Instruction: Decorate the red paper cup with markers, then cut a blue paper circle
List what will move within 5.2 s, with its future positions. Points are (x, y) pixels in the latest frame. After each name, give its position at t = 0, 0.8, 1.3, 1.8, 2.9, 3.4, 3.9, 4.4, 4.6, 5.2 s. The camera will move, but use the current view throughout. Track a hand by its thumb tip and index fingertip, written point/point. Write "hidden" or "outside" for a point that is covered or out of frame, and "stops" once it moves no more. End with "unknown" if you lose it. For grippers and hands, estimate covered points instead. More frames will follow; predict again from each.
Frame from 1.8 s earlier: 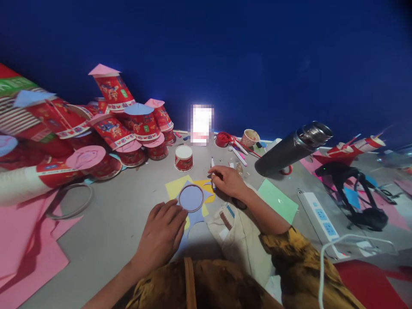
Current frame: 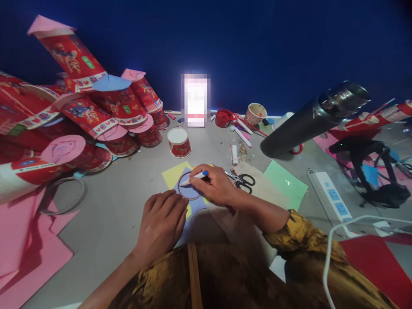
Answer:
white marker with blue end: (195, 178) (195, 183) (194, 178) (197, 181) (186, 175) (219, 158) (219, 164) (210, 170) (202, 171) (186, 183)
left hand: (184, 206)/(188, 201) (183, 206)/(187, 203) (183, 206)/(187, 203) (183, 206)/(187, 204) (183, 205)/(187, 204) (182, 206)/(187, 203) (190, 196)/(188, 175) stops
right hand: (188, 180)/(187, 180) (188, 185)/(188, 186) (187, 180)/(184, 182) (191, 182)/(192, 178) (180, 174)/(185, 181) (218, 164)/(215, 160) (217, 170)/(213, 165) (200, 173)/(202, 174) (193, 176)/(198, 174) (186, 185)/(189, 179)

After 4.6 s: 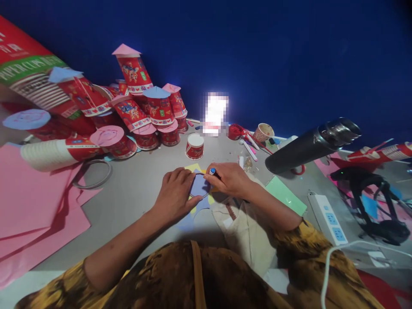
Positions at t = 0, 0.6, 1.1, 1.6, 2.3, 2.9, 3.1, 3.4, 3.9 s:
white marker with blue end: (211, 173) (195, 181) (230, 160) (220, 161) (221, 162) stops
thin dark ring: (199, 186) (197, 189) (200, 186) (186, 179) (136, 179) (128, 188) stops
blue paper piece: (200, 192) (195, 195) (200, 192) (184, 185) (170, 182) (194, 185) (199, 184) (204, 178) (191, 161)
black-handled scissors: (247, 186) (247, 186) (247, 186) (247, 186) (247, 186) (247, 186) (247, 186) (241, 187) (258, 172)
light yellow paper sheet: (194, 169) (194, 169) (194, 169) (194, 169) (198, 192) (196, 201) stops
left hand: (199, 195)/(198, 177) (197, 193)/(197, 177) (200, 196)/(197, 175) (190, 185)/(182, 161) (145, 181)/(130, 165) (189, 189)/(183, 172) (203, 186)/(197, 183) (209, 180)/(201, 178) (195, 159)/(191, 155)
right hand: (204, 176)/(207, 176) (196, 182)/(198, 179) (226, 161)/(224, 160) (224, 169)/(220, 169) (195, 170)/(203, 178) (211, 172)/(213, 178) (247, 177)/(245, 184) (247, 192)/(249, 187) (245, 182)/(241, 179)

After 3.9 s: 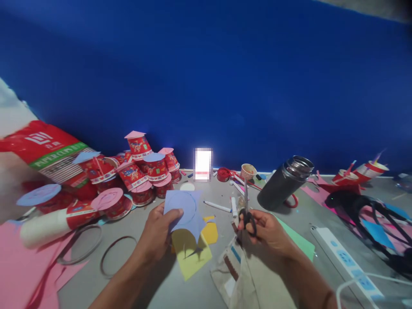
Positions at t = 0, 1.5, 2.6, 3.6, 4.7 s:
blue paper piece: (183, 213) (186, 220) (185, 223) (181, 222) (180, 226)
black-handled scissors: (247, 214) (208, 232) (208, 232) (209, 235) (208, 239)
left hand: (186, 211)/(184, 207) (189, 218)/(186, 215) (188, 222)/(187, 218) (185, 221)/(187, 208) (185, 223)/(186, 212)
right hand: (238, 228)/(236, 224) (205, 244)/(210, 251) (205, 247)/(211, 252) (202, 253)/(212, 255) (202, 254)/(211, 257)

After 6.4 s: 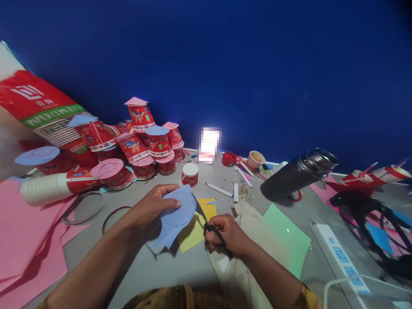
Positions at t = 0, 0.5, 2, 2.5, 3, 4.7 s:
blue paper piece: (179, 210) (178, 211) hidden hidden (186, 195) (181, 202)
black-handled scissors: (207, 224) (207, 225) (212, 222) (205, 208) (214, 217) (212, 221)
right hand: (200, 239)/(209, 239) (200, 241)/(209, 239) (212, 246)/(213, 241) (200, 233)/(209, 226) (216, 231)/(213, 231) (210, 235)/(213, 235)

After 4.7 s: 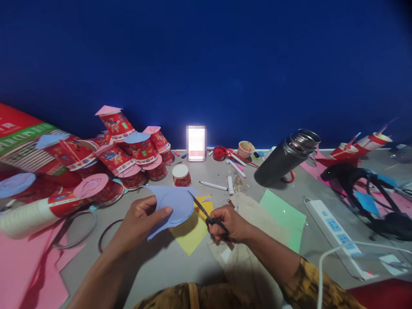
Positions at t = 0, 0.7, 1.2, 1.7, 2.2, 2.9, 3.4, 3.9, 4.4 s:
blue paper piece: (173, 206) (173, 211) (172, 212) (173, 215) (171, 217) (181, 204) (170, 202) (171, 205) (173, 207)
left hand: (175, 209)/(167, 212) (176, 219)/(173, 215) (175, 217)/(171, 216) (174, 221)/(170, 223) (174, 225)/(170, 224) (178, 230)/(175, 225) (180, 210)/(172, 208) unknown
right hand: (207, 233)/(212, 231) (206, 237)/(212, 234) (204, 237)/(212, 234) (205, 239)/(211, 237) (205, 240)/(210, 237) (209, 238)/(212, 236) (210, 238)/(209, 237) stops

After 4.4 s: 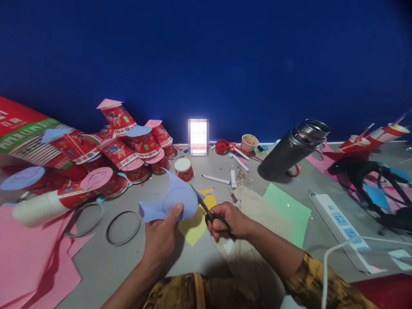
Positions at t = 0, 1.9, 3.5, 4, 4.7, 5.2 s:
blue paper piece: (175, 200) hidden (169, 204) (172, 206) (173, 207) (174, 208)
right hand: (209, 228)/(213, 231) (212, 231)/(213, 233) (209, 234)/(213, 233) (208, 234)/(213, 233) (207, 235)/(212, 234) (206, 236)/(212, 234)

